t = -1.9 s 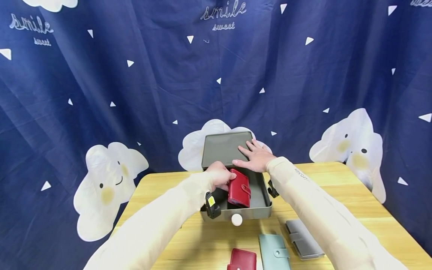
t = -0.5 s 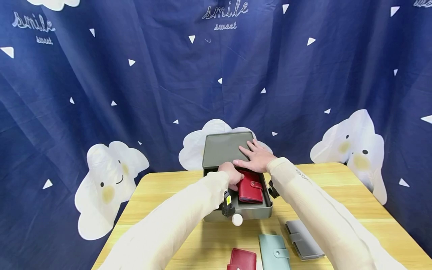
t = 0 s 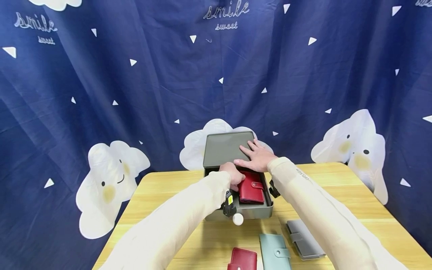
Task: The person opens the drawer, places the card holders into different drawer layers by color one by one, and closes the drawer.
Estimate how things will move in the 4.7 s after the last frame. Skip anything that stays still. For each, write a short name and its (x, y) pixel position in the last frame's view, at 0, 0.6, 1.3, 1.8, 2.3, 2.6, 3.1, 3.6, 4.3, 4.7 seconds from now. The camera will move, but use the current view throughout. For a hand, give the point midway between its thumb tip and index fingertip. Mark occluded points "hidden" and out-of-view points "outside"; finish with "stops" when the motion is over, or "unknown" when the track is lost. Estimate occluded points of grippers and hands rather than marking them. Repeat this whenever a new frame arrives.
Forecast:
left hand: (240, 178) (238, 179) (221, 160) (216, 151) (213, 152) unknown

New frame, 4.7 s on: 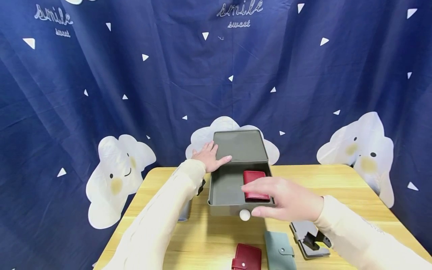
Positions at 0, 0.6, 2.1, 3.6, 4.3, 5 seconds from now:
red card holder: (247, 259) (247, 259) (245, 259) (231, 258) stops
right hand: (247, 204) (232, 246) (245, 259) (230, 245) (235, 260) (233, 261)

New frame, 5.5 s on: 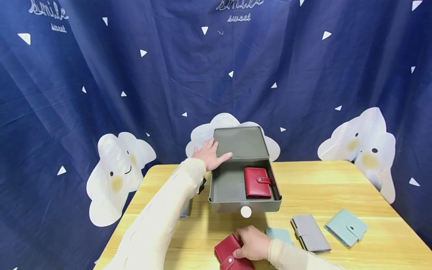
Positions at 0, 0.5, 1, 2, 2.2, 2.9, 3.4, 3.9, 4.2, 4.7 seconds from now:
red card holder: (232, 254) (231, 253) (230, 254) (235, 215) (236, 202) (233, 181) (231, 182) (226, 185) stops
right hand: (234, 254) (233, 250) (233, 250) (238, 205) (240, 193) (239, 177) (235, 176) (230, 180) stops

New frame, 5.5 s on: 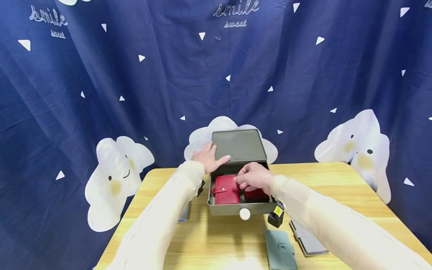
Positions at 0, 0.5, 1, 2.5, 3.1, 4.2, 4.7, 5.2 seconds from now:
dark gray drawer with white knob: (243, 194) (243, 194) (243, 194) (242, 192) (243, 192) (241, 183) (240, 177) (240, 172)
right hand: (235, 181) (237, 181) (240, 202) (240, 226) (239, 223) (236, 204) (235, 191) (234, 181)

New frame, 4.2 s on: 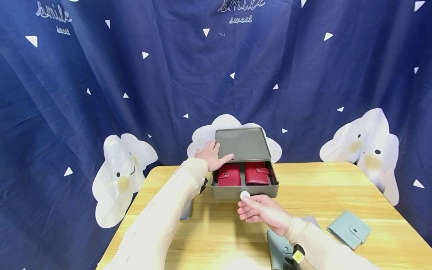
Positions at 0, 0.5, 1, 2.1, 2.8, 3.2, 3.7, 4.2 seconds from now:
dark gray drawer with white knob: (244, 183) (243, 176) (243, 171) (243, 167) stops
right hand: (239, 204) (238, 190) (238, 180) (238, 177) (241, 191) (240, 190) (237, 187) (238, 186)

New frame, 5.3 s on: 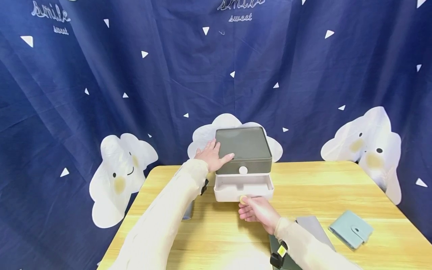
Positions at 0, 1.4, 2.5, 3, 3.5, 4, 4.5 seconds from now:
white drawer with yellow knob: (244, 188) (244, 199) stops
right hand: (239, 203) (240, 228) (240, 231) (250, 236) (269, 236) (298, 214) (318, 209)

